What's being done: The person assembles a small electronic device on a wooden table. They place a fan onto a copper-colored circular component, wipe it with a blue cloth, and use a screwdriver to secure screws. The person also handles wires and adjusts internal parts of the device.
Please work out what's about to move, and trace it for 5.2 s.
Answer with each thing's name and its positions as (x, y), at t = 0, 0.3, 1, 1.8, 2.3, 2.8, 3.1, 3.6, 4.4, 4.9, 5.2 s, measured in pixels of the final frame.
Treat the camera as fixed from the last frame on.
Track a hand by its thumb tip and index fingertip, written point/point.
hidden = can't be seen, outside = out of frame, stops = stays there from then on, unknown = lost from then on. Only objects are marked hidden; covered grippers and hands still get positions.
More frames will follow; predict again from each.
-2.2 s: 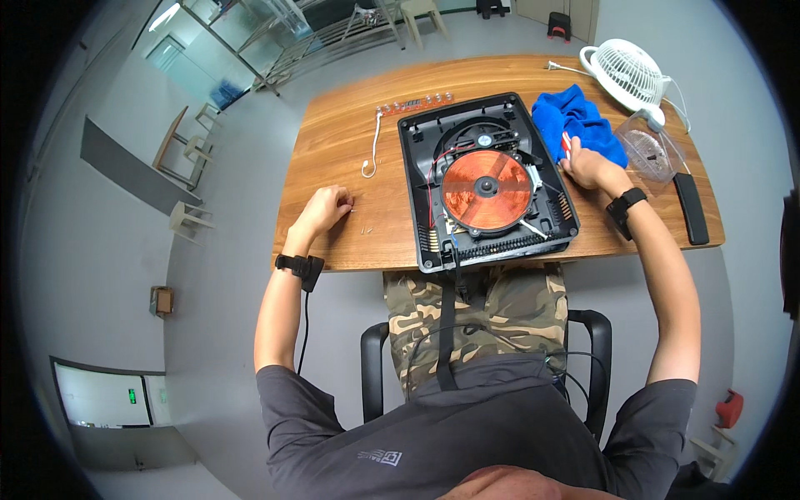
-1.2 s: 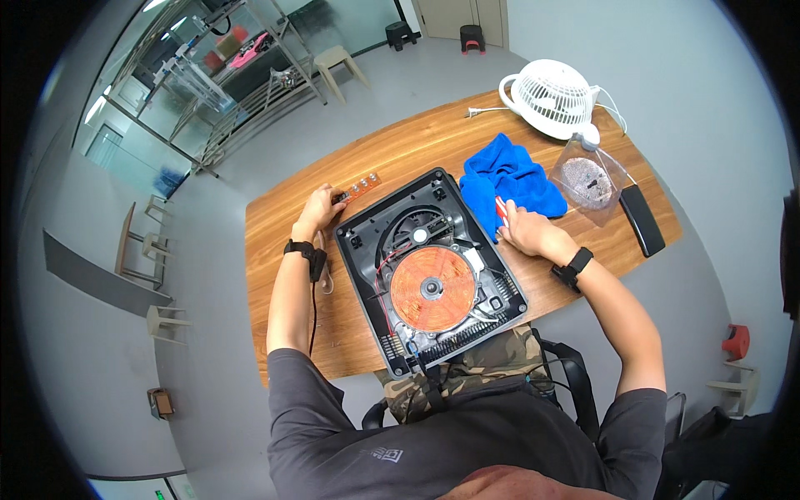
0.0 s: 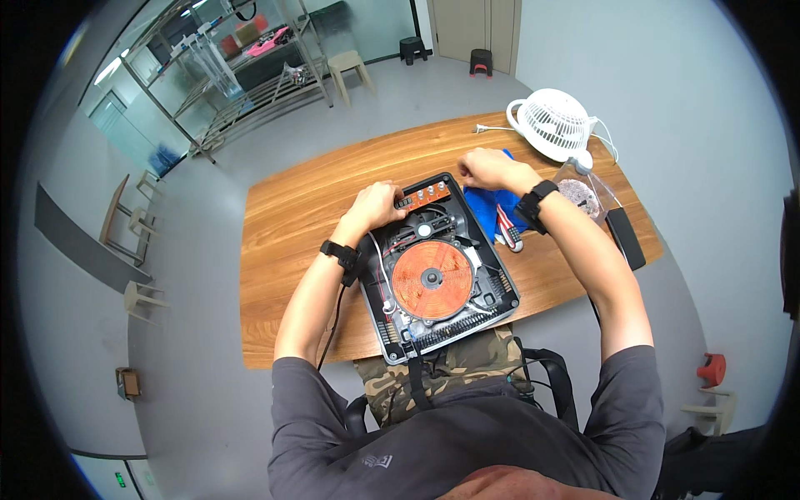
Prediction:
left hand: (404, 212)/(397, 198) (404, 213)/(399, 197) (357, 235)/(355, 212) (365, 232)/(358, 217) (363, 233)/(355, 218) (377, 295)/(375, 283) (384, 309)/(383, 300) (390, 302)/(390, 297) (392, 297)/(390, 295) stops
right hand: (467, 184)/(468, 176) (452, 196)/(446, 184) (450, 195)/(443, 187) (450, 195)/(443, 188) (449, 194)/(444, 188) (449, 193)/(443, 188) (450, 191)/(442, 186) stops

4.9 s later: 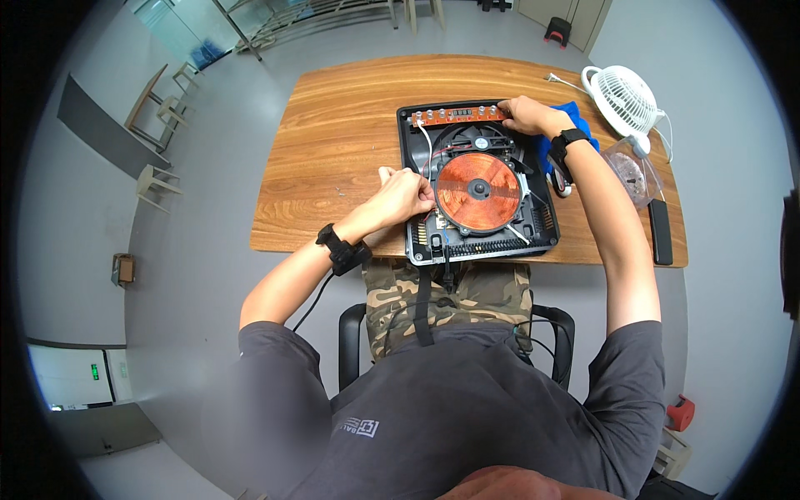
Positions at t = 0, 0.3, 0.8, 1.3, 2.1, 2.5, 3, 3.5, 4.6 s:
left hand: (432, 205)/(425, 203) (433, 205)/(423, 203) (431, 204)/(422, 202) (433, 207)/(423, 204) (436, 208)/(426, 205) (432, 210)/(423, 207) (418, 183)/(416, 179) (367, 153)/(364, 149) (400, 121)/(404, 118)

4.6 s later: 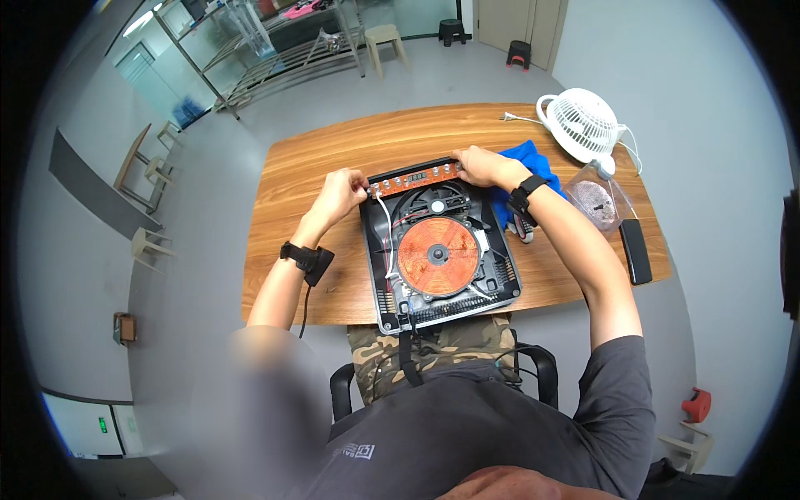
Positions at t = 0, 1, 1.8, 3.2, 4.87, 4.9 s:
red and white handled screwdriver: (521, 225) (516, 206) (536, 167) (473, 186) (467, 172) (468, 172)
left hand: (361, 190)/(364, 186) (427, 216)/(444, 202) (421, 206)/(429, 200) (436, 208)/(444, 189) (443, 211)/(452, 187) (442, 211)/(452, 187)
right hand: (461, 172)/(458, 162) (512, 212)/(522, 198) (536, 175)/(546, 169) (484, 188)/(485, 179) (465, 160)/(484, 153) (464, 160)/(483, 154)

